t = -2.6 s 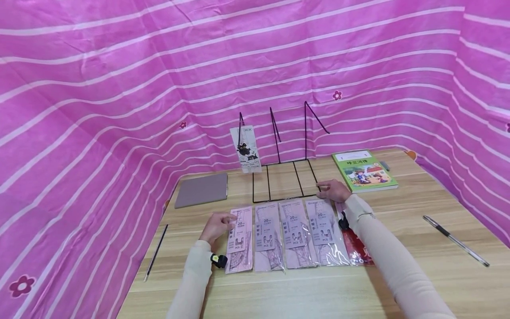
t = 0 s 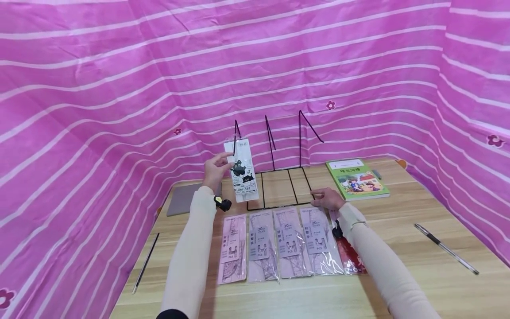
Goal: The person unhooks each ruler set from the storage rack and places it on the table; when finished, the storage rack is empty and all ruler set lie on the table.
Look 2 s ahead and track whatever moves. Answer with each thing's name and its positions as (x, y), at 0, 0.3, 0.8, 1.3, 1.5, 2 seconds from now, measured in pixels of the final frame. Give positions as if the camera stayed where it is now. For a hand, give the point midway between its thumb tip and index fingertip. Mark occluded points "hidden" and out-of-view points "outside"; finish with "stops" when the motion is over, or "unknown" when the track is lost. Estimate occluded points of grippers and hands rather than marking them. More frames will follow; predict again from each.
white ruler set with black cartoon print: (241, 169) (241, 175) (239, 187) (237, 194) (234, 206) (212, 242)
left hand: (230, 158) (229, 163) (227, 175) (225, 183) (223, 190) (204, 223)

